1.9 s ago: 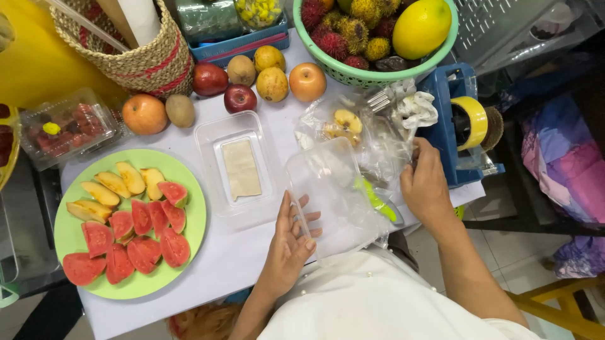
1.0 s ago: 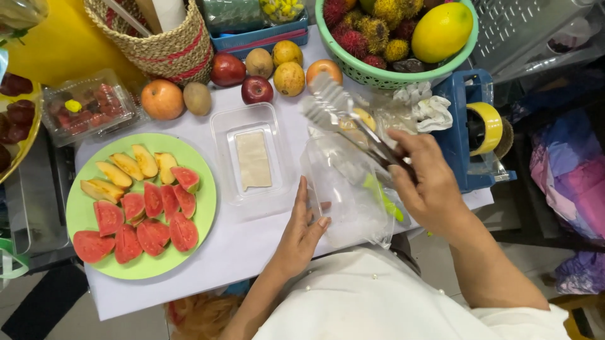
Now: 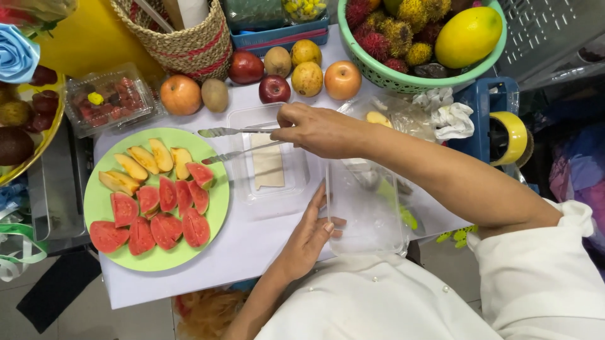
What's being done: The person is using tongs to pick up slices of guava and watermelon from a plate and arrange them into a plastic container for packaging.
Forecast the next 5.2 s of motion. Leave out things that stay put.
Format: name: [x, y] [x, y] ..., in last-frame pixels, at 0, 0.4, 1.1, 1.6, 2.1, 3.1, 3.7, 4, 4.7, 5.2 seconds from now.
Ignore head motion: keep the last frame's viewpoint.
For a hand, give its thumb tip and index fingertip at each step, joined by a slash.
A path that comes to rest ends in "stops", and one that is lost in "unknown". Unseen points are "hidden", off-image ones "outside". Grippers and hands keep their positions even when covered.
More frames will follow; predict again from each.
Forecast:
deep clear plastic container: [364, 203] [363, 199] [362, 198] [355, 198] [351, 199] [354, 194] [367, 193] [374, 192] [401, 190] [393, 192]
clear plastic bag: [389, 127] [389, 127] [387, 149] [391, 151] [400, 134] [387, 135] [403, 128] stops
cut apple pieces: [378, 122] [378, 122] [378, 122] [378, 122] [378, 122] hidden hidden [423, 120] [387, 180] [388, 170]
left hand: [329, 223]/[323, 186] [329, 226]/[320, 188] [328, 233]/[316, 192] [325, 233]/[310, 190] [322, 231]/[308, 188] [325, 227]/[309, 184] [339, 220]/[325, 178] [344, 218]/[329, 178] [377, 215]/[357, 167] [357, 213]/[349, 171]
right hand: [292, 143]/[281, 138] [355, 107]/[343, 85] [396, 140]/[399, 110] [424, 122]/[429, 122] [441, 106]/[458, 96] [356, 138]/[352, 121] [380, 142]/[383, 108] [421, 136]/[412, 116] [386, 194]/[377, 173] [391, 179]/[393, 146]

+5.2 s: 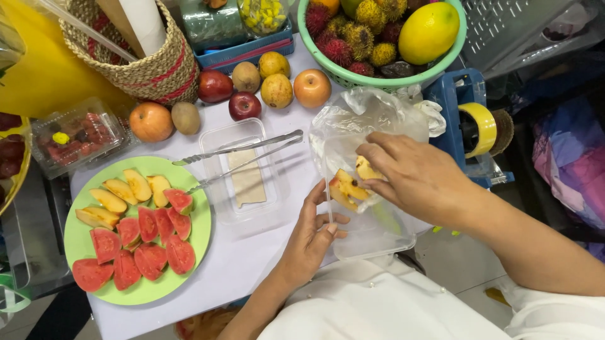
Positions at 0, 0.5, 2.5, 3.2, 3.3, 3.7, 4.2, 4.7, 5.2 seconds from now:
deep clear plastic container: [367, 198] [354, 197] [585, 118] [491, 144] [485, 140] [485, 118] [494, 100] [489, 100] hidden
clear plastic bag: [364, 127] [391, 154] stops
cut apple pieces: [355, 179] [344, 176] [581, 120] [488, 144] [483, 143] [483, 117] [493, 92] [482, 92] hidden
left hand: [333, 224]/[323, 181] [318, 229]/[305, 180] [332, 225]/[329, 203] [328, 221]/[327, 201] stops
right hand: [364, 185]/[362, 152] [431, 156]/[422, 147] [595, 163]/[603, 159] [481, 176]/[482, 172] [476, 174]/[478, 168] [483, 154]/[483, 151] [499, 122]/[500, 120] [491, 122]/[490, 120] [485, 104]/[479, 102]

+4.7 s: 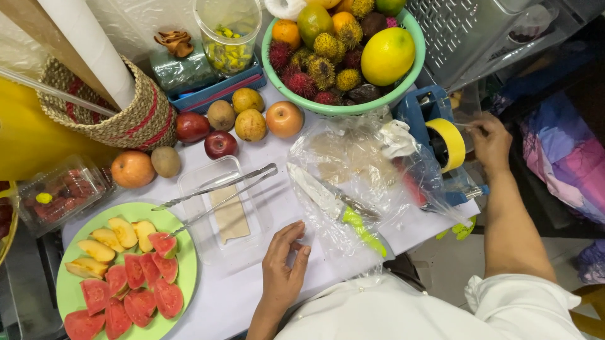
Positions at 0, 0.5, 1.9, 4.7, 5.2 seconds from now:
deep clear plastic container: [463, 106] hidden [532, 81] hidden hidden
cut apple pieces: [456, 99] hidden [519, 79] hidden hidden
right hand: [469, 127]/[468, 125] [462, 109]/[456, 107] [596, 105]/[593, 83] unknown

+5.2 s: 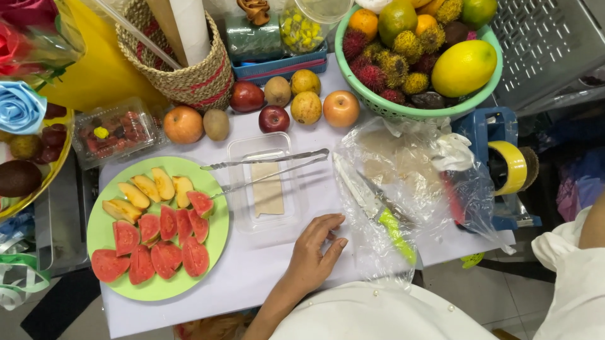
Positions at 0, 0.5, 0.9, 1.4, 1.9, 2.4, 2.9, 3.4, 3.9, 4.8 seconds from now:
clear plastic bag: [406, 184] [406, 184] [398, 180] [399, 183] [396, 186] [390, 185] [375, 186] [389, 185] [386, 188] [384, 184]
left hand: [343, 239]/[343, 219] [351, 253]/[345, 220] [354, 254]/[353, 238] [372, 290]/[375, 252] [343, 257]/[351, 263] [372, 266]/[356, 259] [400, 201]/[403, 175] [389, 206]/[385, 175] [374, 179]/[397, 147] [382, 178]/[375, 177]

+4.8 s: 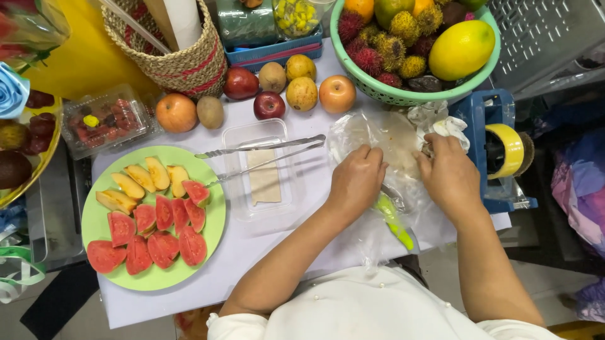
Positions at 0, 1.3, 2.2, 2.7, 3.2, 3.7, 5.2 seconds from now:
clear plastic bag: [386, 173] [385, 179] [395, 176] [391, 176] [391, 176] [390, 179] [420, 165]
crumpled white tissue: [451, 132] hidden [448, 116] [445, 116] [436, 110] [429, 124] [429, 124]
left hand: [383, 166]/[376, 165] [398, 146]/[400, 121] [439, 132]/[438, 96] [435, 129]/[435, 132] [411, 231]/[414, 212] [342, 271]/[345, 247] [279, 231]/[275, 218]
right hand: [421, 156]/[427, 141] [438, 136]/[436, 135] [455, 125]/[461, 120] [454, 131]/[449, 125] [442, 137]/[429, 119] [369, 252]/[355, 220] [287, 164]/[275, 142]

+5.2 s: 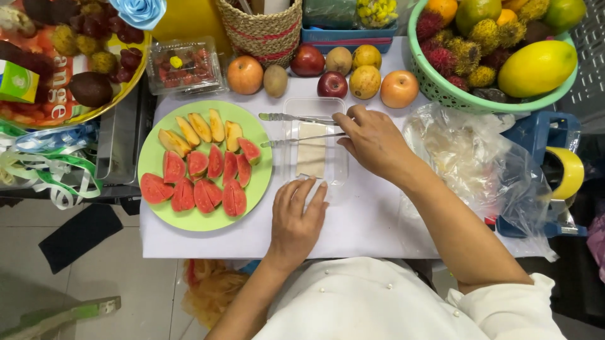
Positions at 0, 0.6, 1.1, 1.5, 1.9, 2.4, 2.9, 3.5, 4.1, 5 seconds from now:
metal tongs: [321, 127] [335, 144] [345, 135] [317, 167] [309, 169] [362, 134] [426, 136] [427, 132] [420, 144] [289, 193]
clear container with paper liner: [313, 150] [316, 152] [325, 181] [327, 170] [338, 158] [344, 153] [346, 153] [346, 153] [344, 153] [340, 156]
dark red round apple: [332, 86] [332, 86] [332, 86] [332, 86] [332, 86] [332, 86] [332, 81] [321, 81] [307, 81] [307, 81]
left hand: [324, 199]/[326, 184] [328, 193]/[335, 190] [330, 232]/[337, 217] [320, 214]/[311, 193] [328, 199]/[323, 191] [330, 188]/[319, 154] [353, 82]/[320, 68] [322, 79]/[301, 62] [340, 153]/[320, 122] [317, 211]/[315, 196]
right hand: [341, 141]/[337, 117] [359, 170]/[358, 153] [368, 170]/[368, 149] [341, 195]/[335, 170] [334, 197]/[329, 170] [382, 171]/[383, 136] [434, 181]/[443, 152] [434, 178]/[441, 153] [431, 184]/[434, 159] [314, 222]/[307, 192]

